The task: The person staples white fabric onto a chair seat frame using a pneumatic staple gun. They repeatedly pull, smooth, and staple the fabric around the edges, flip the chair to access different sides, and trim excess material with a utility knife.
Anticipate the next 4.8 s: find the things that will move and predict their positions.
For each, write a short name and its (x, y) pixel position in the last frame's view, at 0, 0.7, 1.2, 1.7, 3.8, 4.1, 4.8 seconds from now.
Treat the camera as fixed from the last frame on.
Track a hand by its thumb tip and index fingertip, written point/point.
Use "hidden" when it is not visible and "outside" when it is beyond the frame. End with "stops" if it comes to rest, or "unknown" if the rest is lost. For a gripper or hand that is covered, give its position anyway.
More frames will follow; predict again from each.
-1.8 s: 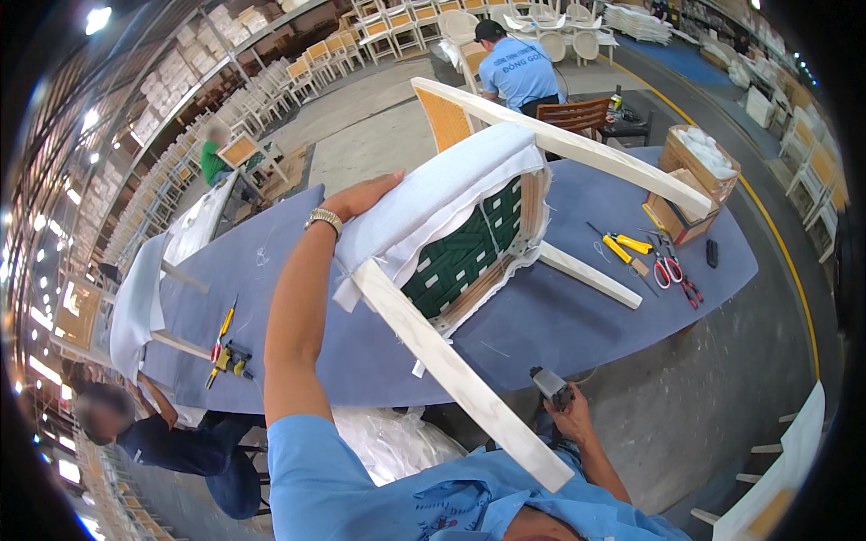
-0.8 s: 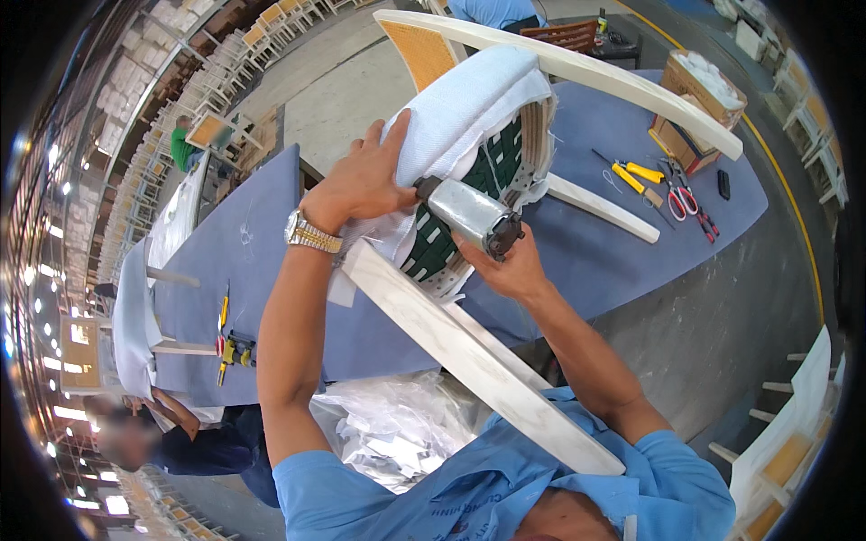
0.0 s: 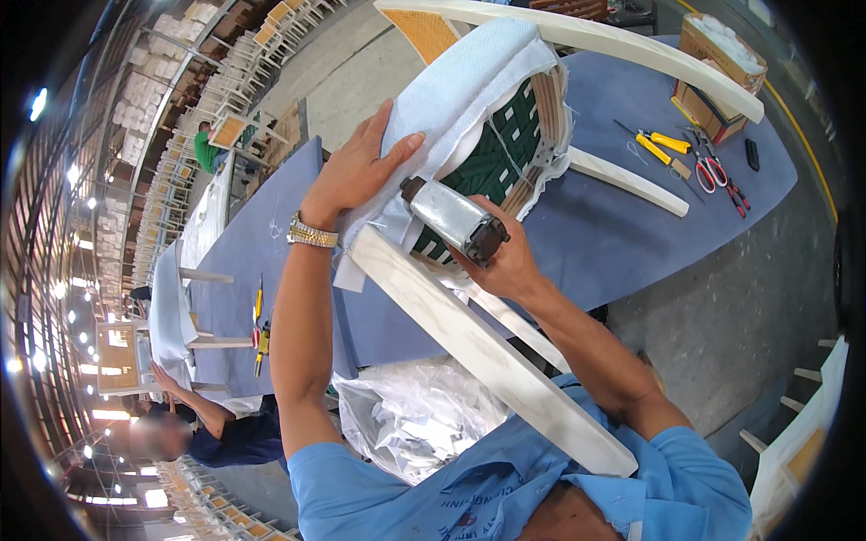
wooden chair with white seat and cane back: (460, 149) (464, 144) (475, 151) (479, 141) (460, 154) (460, 154) (445, 162)
silver pneumatic staple gun: (453, 219) (454, 237) (609, 299) (670, 185) (684, 188) stops
left hand: (416, 142)/(384, 106) (404, 132)/(375, 107) (371, 132)/(340, 132) (411, 201)/(345, 167) (548, 235)/(511, 206) (549, 242)/(516, 208) (614, 261)/(586, 197)
right hand: (450, 250)/(448, 212) (463, 265)/(459, 224) (606, 313)/(612, 294) (672, 198)/(677, 183) unknown

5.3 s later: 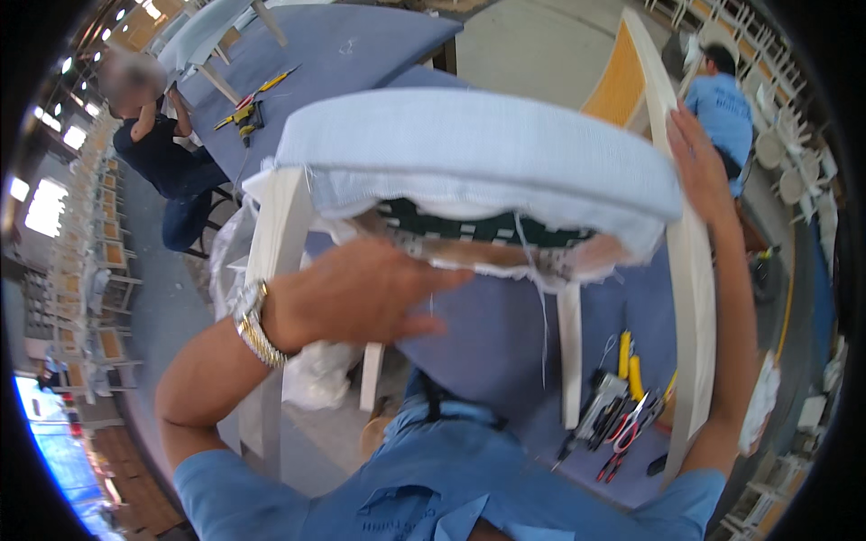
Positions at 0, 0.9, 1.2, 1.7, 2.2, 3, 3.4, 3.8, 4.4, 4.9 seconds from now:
wooden chair with white seat and cane back: (474, 183) (494, 204) (506, 175) (690, 166) (583, 134) (572, 197) (569, 205) (559, 186) (486, 177) (458, 158)
left hand: (425, 328)/(453, 274) (274, 243)/(251, 212) (309, 184)/(284, 132) (790, 237)/(786, 177) (614, 357)/(612, 327) (314, 263)/(325, 257) (296, 12)/outside (443, 65)/(452, 31) (310, 161)/(318, 114) (289, 272)/(269, 209)
right hand: (662, 135)/(668, 105) (635, 126)/(651, 102) (663, 127)/(680, 99) unknown

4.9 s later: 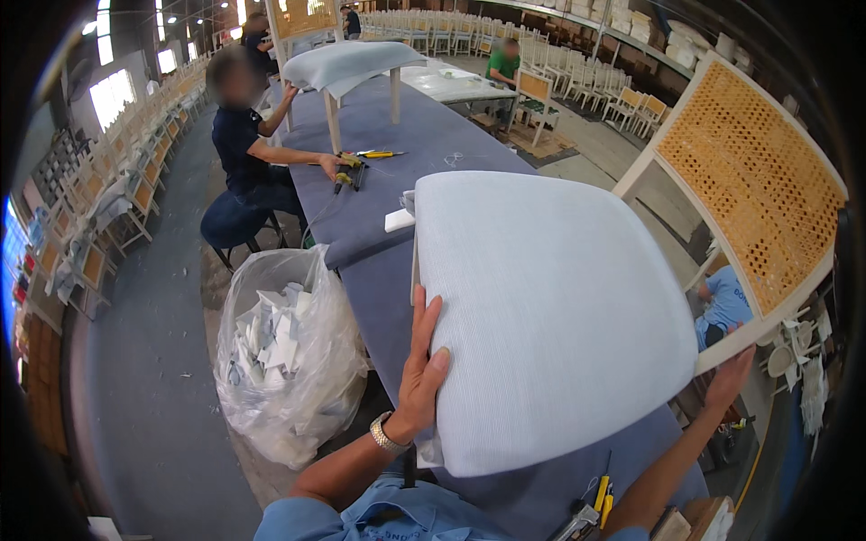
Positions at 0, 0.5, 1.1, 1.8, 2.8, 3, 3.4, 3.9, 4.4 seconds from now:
wooden chair with white seat and cane back: (548, 311) (557, 273) (574, 308) (577, 303) (579, 316) (587, 318) (578, 323) (554, 311) (569, 327)
left hand: (446, 356)/(439, 297) (465, 203)/(466, 188) (189, 468)/(234, 519) (144, 385)/(164, 445) (171, 204)/(186, 138) (171, 226)/(176, 148) (176, 228)/(184, 154) (191, 368)/(201, 252) (494, 381)/(478, 294)
right hand: (752, 354)/(748, 328) (736, 411)/(731, 383) (723, 473)/(724, 420) (717, 481)/(718, 432) (696, 525)/(713, 480) outside/(711, 492) (698, 533)/(713, 494) (667, 537)/(682, 477) (743, 441)/(739, 404)

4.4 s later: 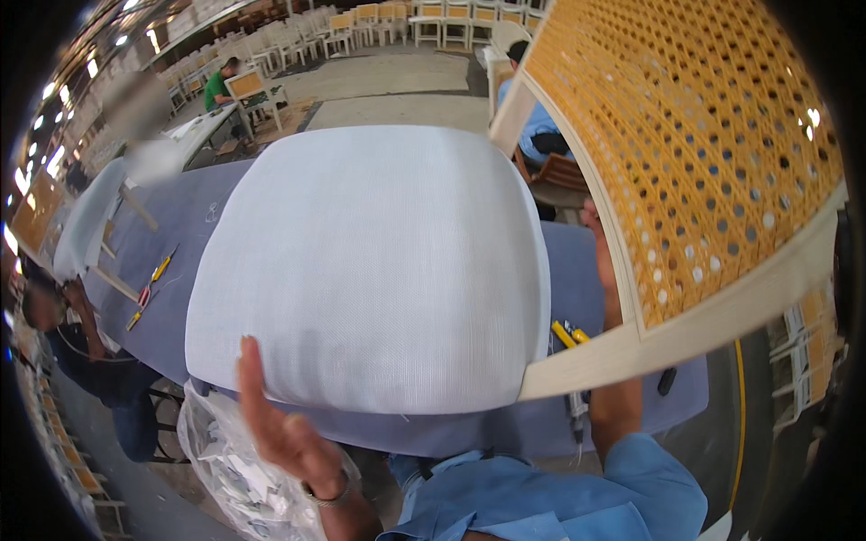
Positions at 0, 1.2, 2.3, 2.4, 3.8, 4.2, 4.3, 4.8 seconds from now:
wooden chair with white seat and cane back: (379, 270) (355, 267) (393, 291) (381, 300) hidden hidden (438, 231) (378, 295)
left hand: (289, 424)/(230, 360) (262, 362)/(239, 324) (304, 337)/(292, 321) (300, 349)/(285, 341) (405, 499)/(405, 506) (333, 465)/(337, 469) (319, 448)/(321, 445) (282, 330)/(264, 295)
right hand: (650, 214)/(614, 187) (624, 161)/(573, 134) (717, 291)/(685, 244) (688, 301)/(653, 247) unknown

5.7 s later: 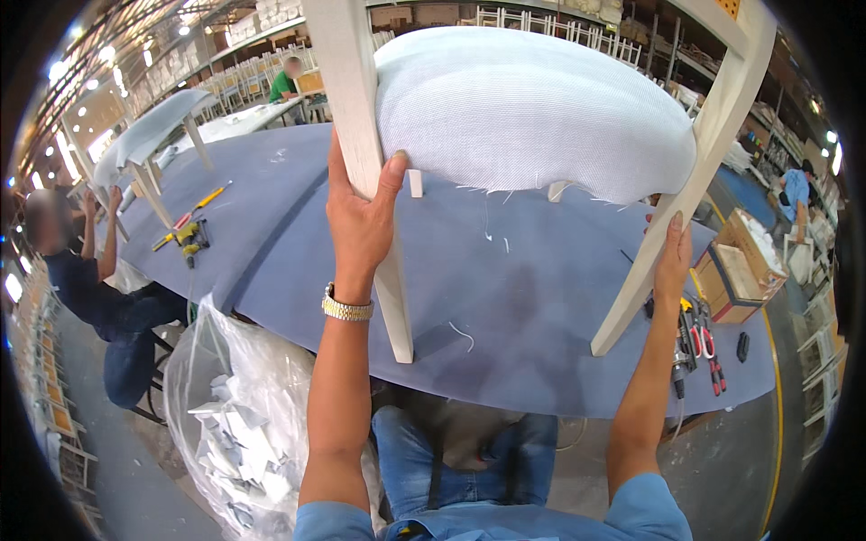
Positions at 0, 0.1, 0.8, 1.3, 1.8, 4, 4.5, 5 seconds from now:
wooden chair with white seat and cane back: (534, 122) (534, 125) (537, 122) (550, 121) (536, 123) (480, 214) (497, 169) (509, 134)
left hand: (405, 158)/(351, 132) (391, 161)/(342, 137) (354, 152)/(340, 152) (426, 175)/(381, 157) (408, 166)/(356, 130) (412, 174)/(393, 155) unknown
right hand: (679, 214)/(662, 207) (676, 226)/(661, 218) (657, 236)/(651, 229) (690, 241)/(682, 227) (694, 246)/(688, 232) unknown

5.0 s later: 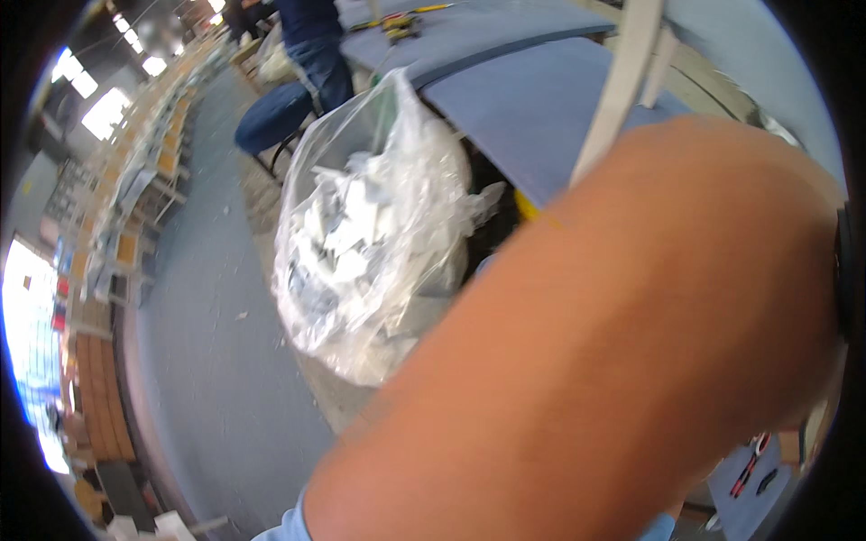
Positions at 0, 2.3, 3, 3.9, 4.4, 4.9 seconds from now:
yellow-handled screwdriver: hidden (774, 331) (787, 406) (810, 327) hidden hidden
right hand: (829, 260)/(835, 269) (771, 344)/(779, 343) (776, 403)/(787, 400) (786, 338)/(810, 320) unknown

